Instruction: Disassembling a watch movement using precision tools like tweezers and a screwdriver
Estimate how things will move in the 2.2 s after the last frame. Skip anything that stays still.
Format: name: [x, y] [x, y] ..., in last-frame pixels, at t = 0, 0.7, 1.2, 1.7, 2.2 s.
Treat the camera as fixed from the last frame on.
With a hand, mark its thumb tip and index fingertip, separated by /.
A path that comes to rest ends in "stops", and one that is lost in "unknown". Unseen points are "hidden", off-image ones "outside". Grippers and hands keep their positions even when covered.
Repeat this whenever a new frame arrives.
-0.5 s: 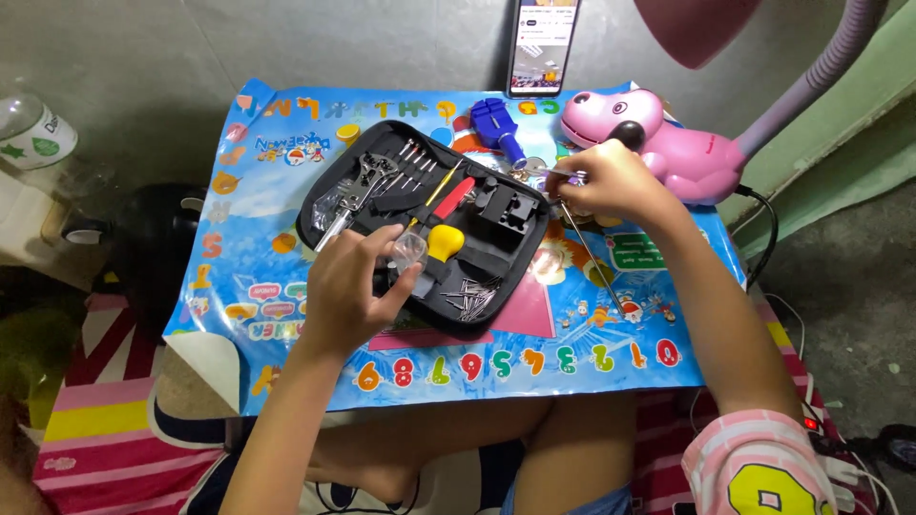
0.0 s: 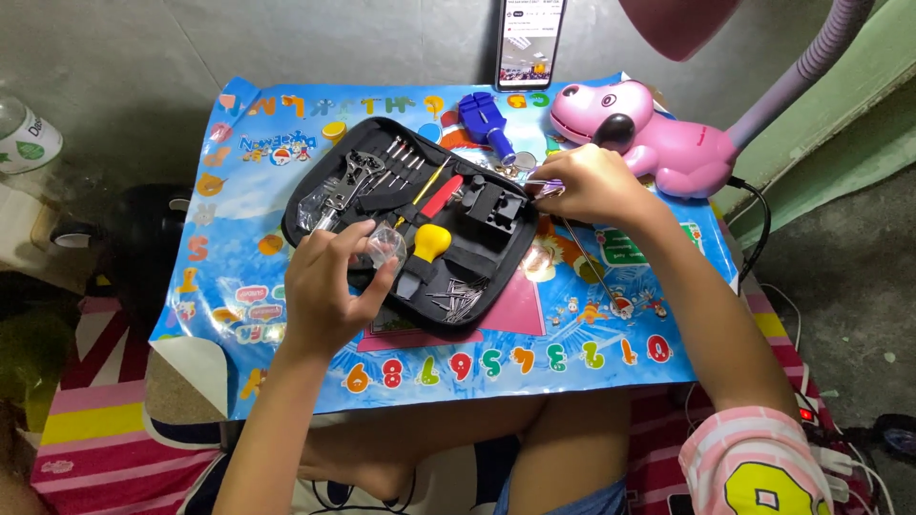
black watch tool kit case: [409, 226] [351, 235] [342, 236] stops
small clear plastic container: [382, 246] [303, 236] [289, 235] [342, 246] [294, 225]
precision tweezers: [541, 182] [465, 232] [531, 162] [504, 189] [370, 305]
left hand: [395, 254]/[372, 223] [318, 234]/[287, 228] [299, 236]/[269, 229] [349, 247]/[320, 231] [295, 220]/[269, 213]
right hand: [537, 206]/[537, 190] [472, 247]/[475, 231] [542, 168]/[540, 151] [512, 203]/[504, 201] [368, 316]/[341, 322]

